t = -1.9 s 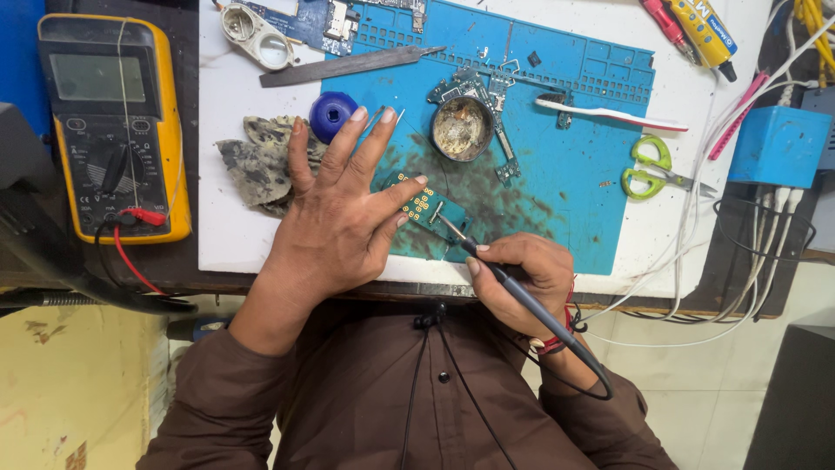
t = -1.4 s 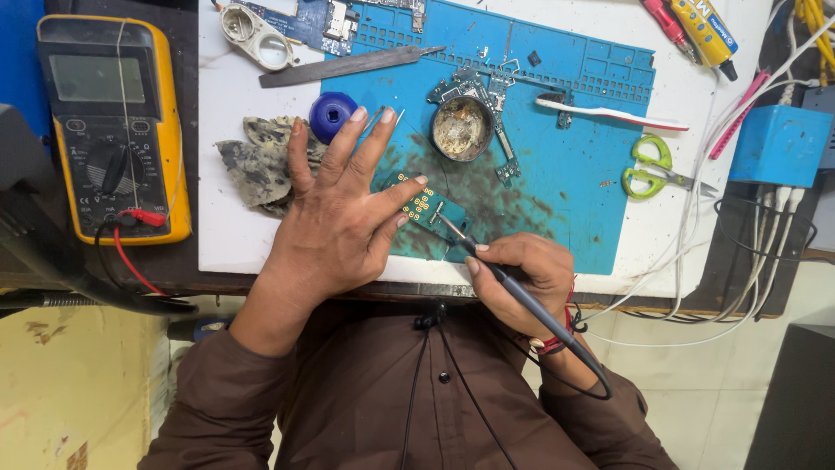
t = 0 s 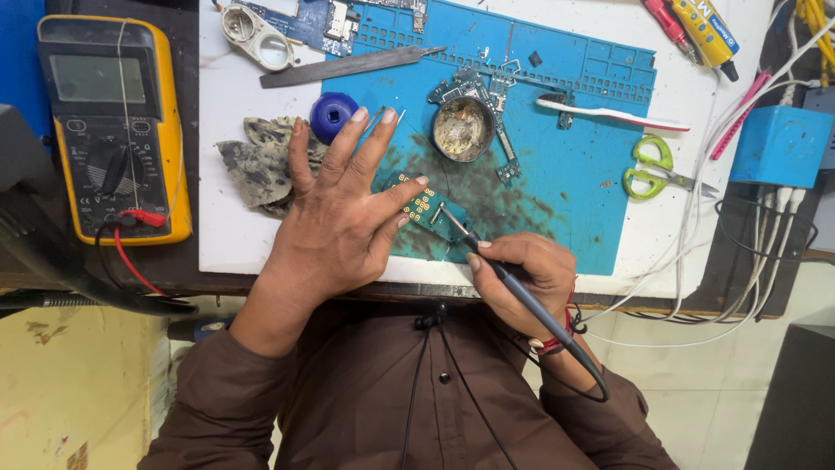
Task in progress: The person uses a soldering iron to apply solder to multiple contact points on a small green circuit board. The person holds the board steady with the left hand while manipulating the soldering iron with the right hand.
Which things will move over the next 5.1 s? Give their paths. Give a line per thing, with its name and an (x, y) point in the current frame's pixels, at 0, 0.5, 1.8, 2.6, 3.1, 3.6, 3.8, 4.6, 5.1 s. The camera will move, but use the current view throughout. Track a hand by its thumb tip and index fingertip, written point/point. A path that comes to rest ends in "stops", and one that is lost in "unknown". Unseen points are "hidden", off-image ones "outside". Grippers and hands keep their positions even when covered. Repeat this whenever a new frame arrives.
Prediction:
left hand: (409, 214)/(419, 193) (407, 215)/(418, 191) (428, 239)/(401, 209) stops

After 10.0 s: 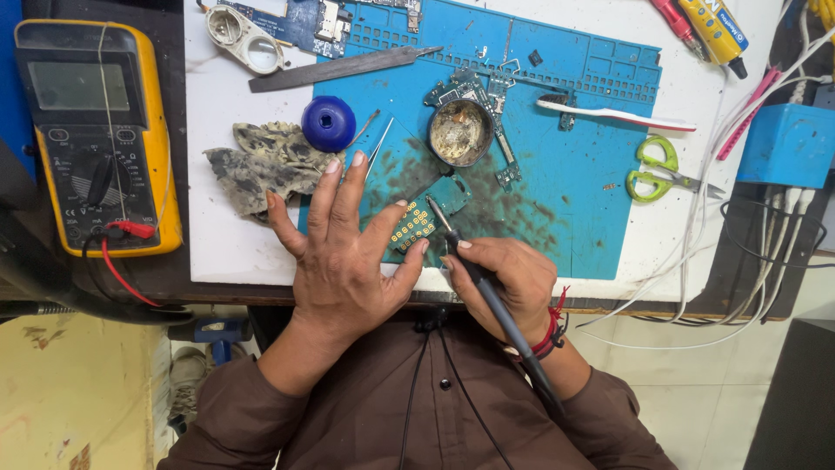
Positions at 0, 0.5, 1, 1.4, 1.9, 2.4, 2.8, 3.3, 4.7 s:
grey soldering iron: (487, 289) (492, 287) (531, 264) (499, 275) (497, 256) (485, 285) (486, 287) stops
small green circuit board with gold pads: (425, 213) (426, 212) (422, 206) (414, 196) (411, 193) (408, 214) (408, 206) stops
left hand: (424, 242)/(399, 213) (424, 242)/(399, 211) (420, 234)/(394, 203) (411, 226)/(385, 191) (410, 220)/(388, 184) (406, 243)/(383, 206) stops
right hand: (448, 261)/(464, 248) (453, 259)/(473, 244) (504, 224)/(516, 218) (487, 249)/(480, 232) (465, 227)/(480, 217) (455, 252)/(471, 245) (458, 257)/(475, 253) (450, 266)/(468, 265) (449, 258)/(466, 251)

